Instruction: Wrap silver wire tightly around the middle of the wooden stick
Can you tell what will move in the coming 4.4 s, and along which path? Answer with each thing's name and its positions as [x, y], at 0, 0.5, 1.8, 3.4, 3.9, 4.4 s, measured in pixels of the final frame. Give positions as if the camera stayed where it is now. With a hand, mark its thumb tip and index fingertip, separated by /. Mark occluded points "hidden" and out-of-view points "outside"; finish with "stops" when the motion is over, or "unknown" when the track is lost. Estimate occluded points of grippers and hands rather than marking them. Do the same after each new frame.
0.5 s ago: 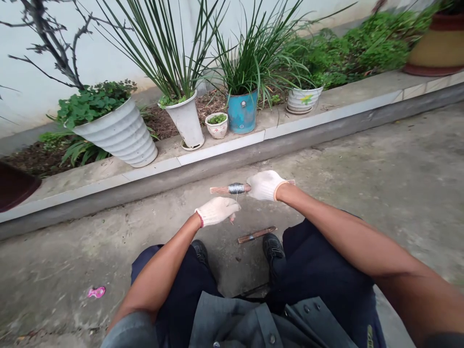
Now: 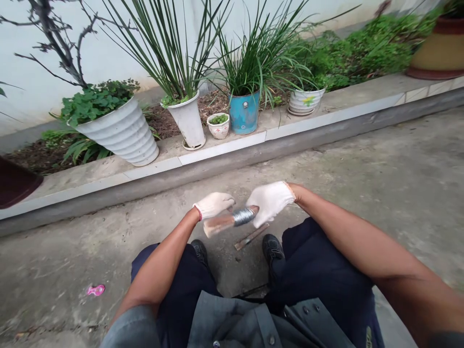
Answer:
wooden stick with wire coil: [253, 212] [257, 189] hidden [254, 202] [261, 199] [247, 188]
thin silver wire: [243, 217] [242, 190] [236, 187] [244, 205] [245, 204] [235, 188]
left hand: [235, 203]/[232, 211] [239, 208]/[240, 211] [229, 204]/[226, 213] [231, 209]/[231, 213] [234, 212]/[227, 220] [233, 207]/[229, 216]
right hand: [257, 229]/[262, 221] [255, 193]/[256, 190] unknown

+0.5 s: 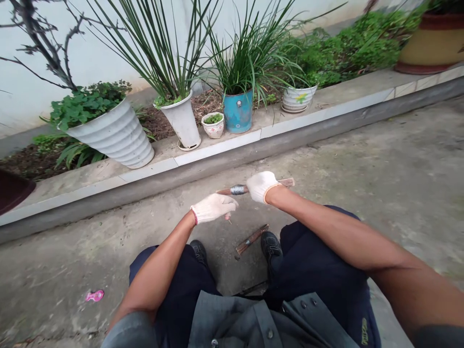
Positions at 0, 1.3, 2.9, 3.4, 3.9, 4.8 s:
wooden stick with wire coil: [253, 188] hidden [250, 201] [258, 197] [243, 187] [256, 194]
thin silver wire: [238, 189] [232, 187] [240, 205] [242, 203] [232, 188] [240, 199]
short dark wooden stick: [251, 241] [247, 237] [242, 235] [245, 239] [245, 238] [248, 242]
left hand: [235, 207]/[237, 211] [226, 204]/[223, 213] [228, 208]/[228, 212] [230, 211]/[224, 220] stops

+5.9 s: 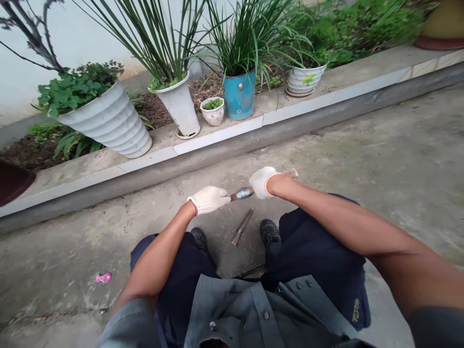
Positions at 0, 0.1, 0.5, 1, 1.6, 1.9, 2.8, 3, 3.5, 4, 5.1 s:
wooden stick with wire coil: [259, 188] [256, 186] [242, 177] [259, 199] [245, 174] [253, 196] [244, 169] [247, 179] [261, 188] [244, 171] [244, 170]
thin silver wire: [244, 193] [240, 184] [229, 177] [246, 207] [233, 174] [243, 201] [232, 168] [237, 179] [247, 195] [232, 170] [232, 169]
left hand: [228, 200]/[224, 208] [229, 198]/[225, 206] [224, 192]/[221, 201] [225, 196]/[223, 202] [228, 194]/[225, 203] [227, 195]/[225, 201] [227, 187]/[225, 197] [225, 192]/[225, 196] [232, 199]/[226, 207] [229, 185]/[226, 192] [228, 185]/[229, 193]

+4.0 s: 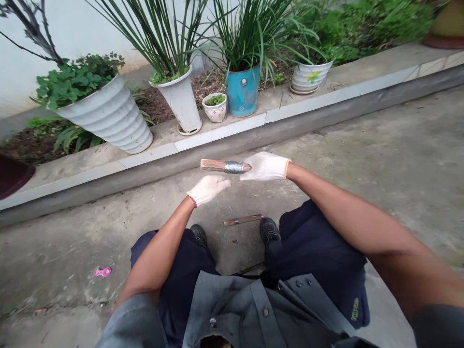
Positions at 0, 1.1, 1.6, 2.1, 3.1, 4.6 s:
wooden stick with wire coil: [246, 168] [246, 168] [258, 192] [254, 178] [257, 200] hidden
thin silver wire: [233, 167] [234, 167] [246, 196] [240, 181] [245, 208] [245, 215]
left hand: [230, 182]/[227, 190] [229, 182]/[230, 191] [228, 184]/[226, 190] [231, 193]/[225, 204] [226, 196]/[223, 203] [232, 205]/[223, 210]
right hand: [241, 179]/[250, 176] [243, 176]/[251, 174] [263, 203]/[268, 198] [254, 189]/[254, 183] [263, 209]/[266, 204] unknown

